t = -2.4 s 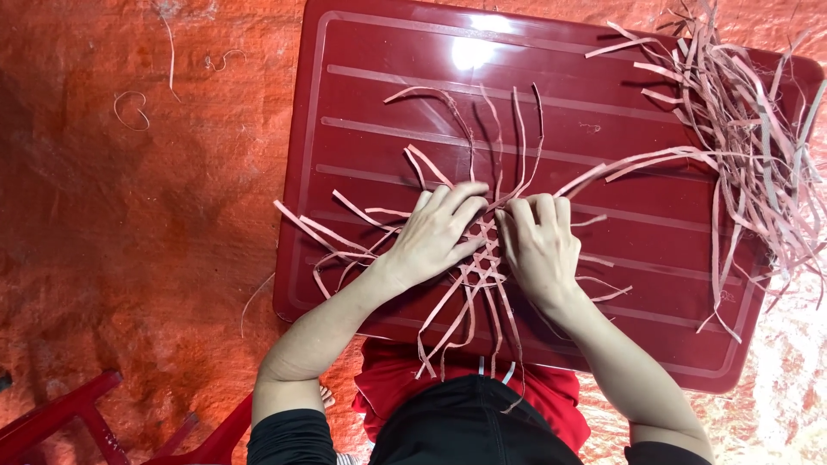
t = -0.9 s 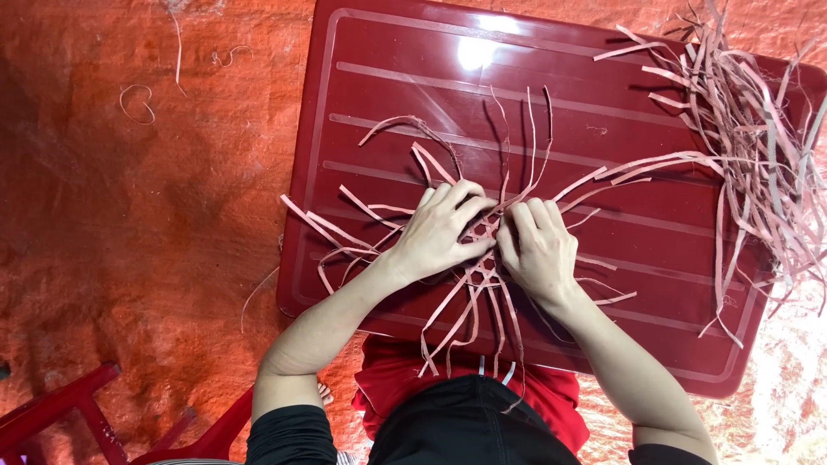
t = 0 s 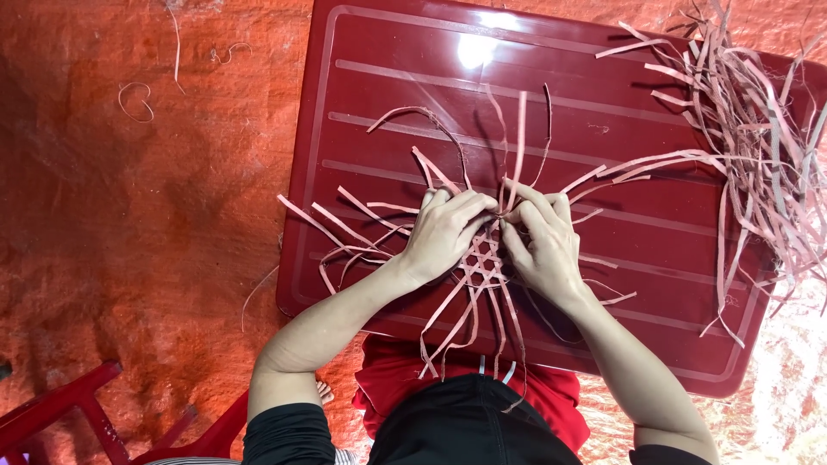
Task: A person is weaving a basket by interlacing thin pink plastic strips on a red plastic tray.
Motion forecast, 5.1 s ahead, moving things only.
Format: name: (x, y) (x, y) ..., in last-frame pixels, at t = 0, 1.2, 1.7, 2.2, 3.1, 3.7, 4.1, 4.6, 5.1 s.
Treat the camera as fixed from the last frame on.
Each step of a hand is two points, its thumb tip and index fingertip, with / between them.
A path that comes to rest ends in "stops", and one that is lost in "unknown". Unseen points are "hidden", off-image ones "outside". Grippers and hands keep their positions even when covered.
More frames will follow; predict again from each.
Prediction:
pink woven basket base: (479, 249) (480, 250) (483, 250) (479, 251) (478, 251) (478, 249) (480, 247) (484, 246) (480, 232)
left hand: (489, 217)/(497, 211) (495, 217)/(499, 197) (481, 202)/(488, 192) (487, 211)/(511, 194) (492, 207)/(494, 197) (491, 202)/(488, 202) (490, 201)/(487, 202) (492, 200)/(490, 200) (468, 191)/(468, 188)
right hand: (502, 223)/(512, 224) (510, 221)/(505, 223) (513, 220)/(511, 219) (511, 224)/(515, 223) (503, 219)/(512, 218) (505, 215)/(516, 216) (509, 218)/(522, 220) (511, 216)/(524, 216) (533, 223)/(541, 203)

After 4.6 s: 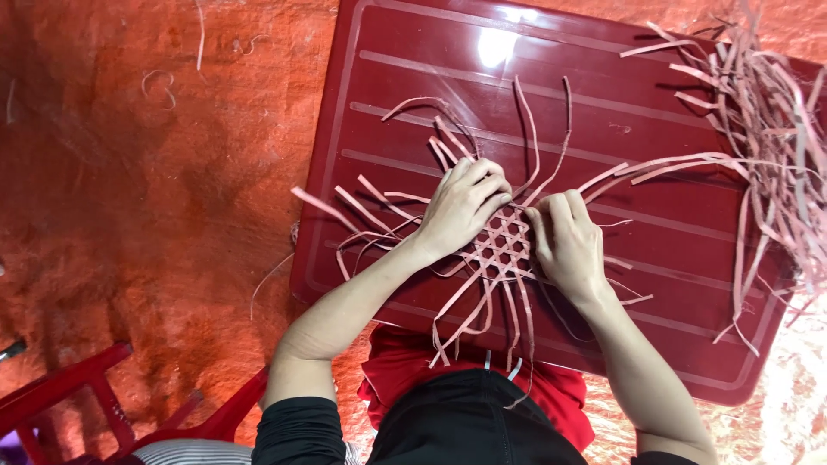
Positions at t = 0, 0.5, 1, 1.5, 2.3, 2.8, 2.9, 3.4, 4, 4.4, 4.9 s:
pink woven basket base: (499, 240) (496, 225) (507, 211) (513, 227) (514, 231) (514, 231) (514, 231) (511, 232) (514, 230) (510, 230) (506, 230)
left hand: (510, 194)/(507, 194) (486, 184)/(486, 181) (491, 172)/(490, 171) (496, 186)/(495, 170) (478, 212)/(502, 179) (532, 273)/(534, 195) (528, 271)/(534, 197) (521, 265)/(536, 208) (525, 262)/(545, 212) (542, 275)/(557, 240) (545, 266)/(553, 241)
right hand: (527, 211)/(540, 212) (551, 217)/(561, 196) (546, 217)/(563, 209) (551, 217)/(563, 219) (548, 224)/(560, 226) (551, 232)/(554, 221) (553, 246)/(553, 221) (543, 256)/(551, 220) (563, 237)/(559, 220) (558, 243)/(560, 224) (558, 241)/(559, 234)

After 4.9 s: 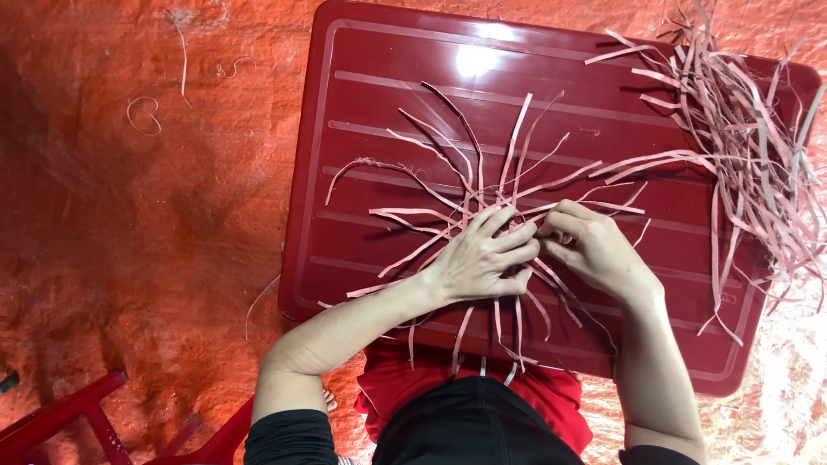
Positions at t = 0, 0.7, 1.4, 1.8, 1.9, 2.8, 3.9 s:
left hand: (531, 271)/(537, 247) (494, 220)/(504, 199) (497, 224)/(506, 197) (501, 228)/(505, 199) (502, 229)/(507, 199) stops
right hand: (543, 246)/(543, 239) (528, 241)/(530, 221) (523, 229)/(524, 209) (525, 231)/(535, 226) (524, 232)/(534, 230) (527, 221)/(533, 223) (521, 218)/(514, 201)

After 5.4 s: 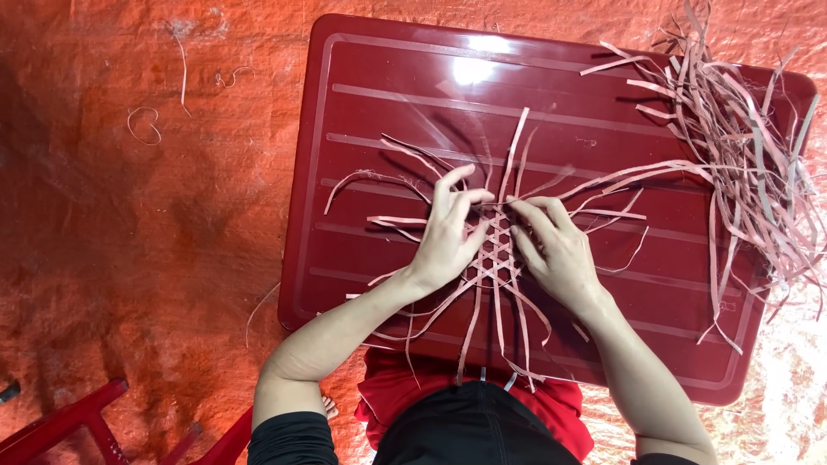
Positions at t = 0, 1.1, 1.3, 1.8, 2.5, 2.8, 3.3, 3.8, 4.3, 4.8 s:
left hand: (484, 222)/(489, 198) (486, 221)/(504, 218) (480, 223)/(503, 215) (489, 232)/(508, 195) (491, 236)/(506, 196) (494, 254)/(487, 214) (494, 252)/(495, 210) (497, 251)/(496, 213) (497, 251)/(497, 211) (498, 248)/(503, 208)
right hand: (515, 230)/(505, 204) (507, 242)/(515, 248) (510, 255)/(506, 246) (502, 286)/(481, 272) (519, 222)/(525, 220) (532, 222)/(526, 217) (513, 218)/(527, 218) (520, 218)/(531, 221) stops

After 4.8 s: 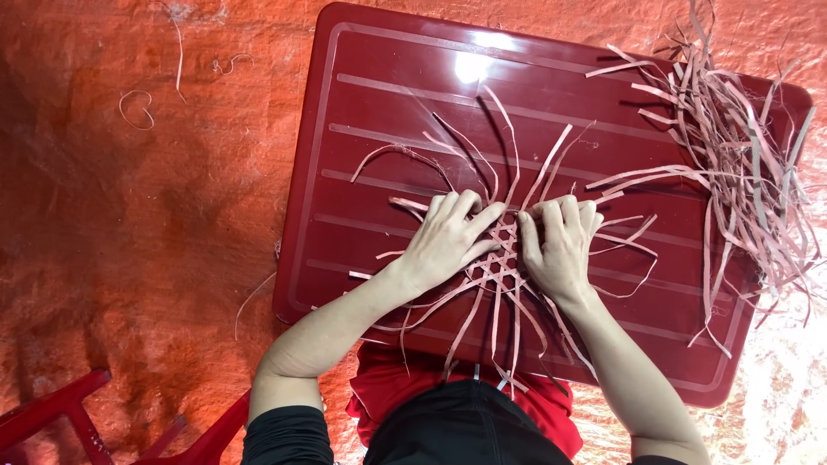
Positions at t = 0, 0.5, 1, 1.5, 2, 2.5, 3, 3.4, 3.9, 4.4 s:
left hand: (498, 244)/(504, 204) (481, 220)/(493, 212) (491, 220)/(479, 201) (485, 216)/(470, 215) (482, 217)/(469, 217) (481, 217)/(469, 218) (485, 211)/(471, 215) (485, 215)/(471, 220) (464, 209)/(469, 193) (483, 221)/(499, 205)
right hand: (520, 214)/(533, 218) (516, 218)/(525, 220) (513, 217)/(524, 219) (514, 219)/(524, 222) (516, 216)/(526, 222) (518, 215)/(529, 222) (533, 216)/(536, 214) (536, 224)/(539, 218) (515, 222)/(519, 207) (519, 222)/(521, 208)

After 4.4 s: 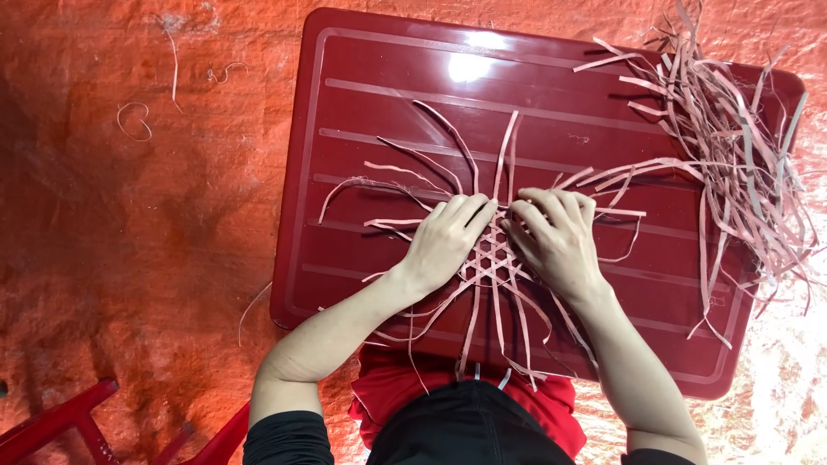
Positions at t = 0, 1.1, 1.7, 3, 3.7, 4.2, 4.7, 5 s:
left hand: (476, 221)/(492, 204) (477, 243)/(470, 208) (472, 218)/(484, 210) (476, 219)/(487, 214) (465, 233)/(488, 219) (465, 232)/(485, 221) (461, 234)/(480, 222) (457, 236)/(478, 219)
right hand: (511, 220)/(513, 206) (506, 312)/(507, 301) (551, 241)/(542, 220) (509, 228)/(499, 212) (517, 231)/(508, 246) (519, 212)/(519, 184) (508, 224)/(511, 222) (512, 234)/(510, 222)

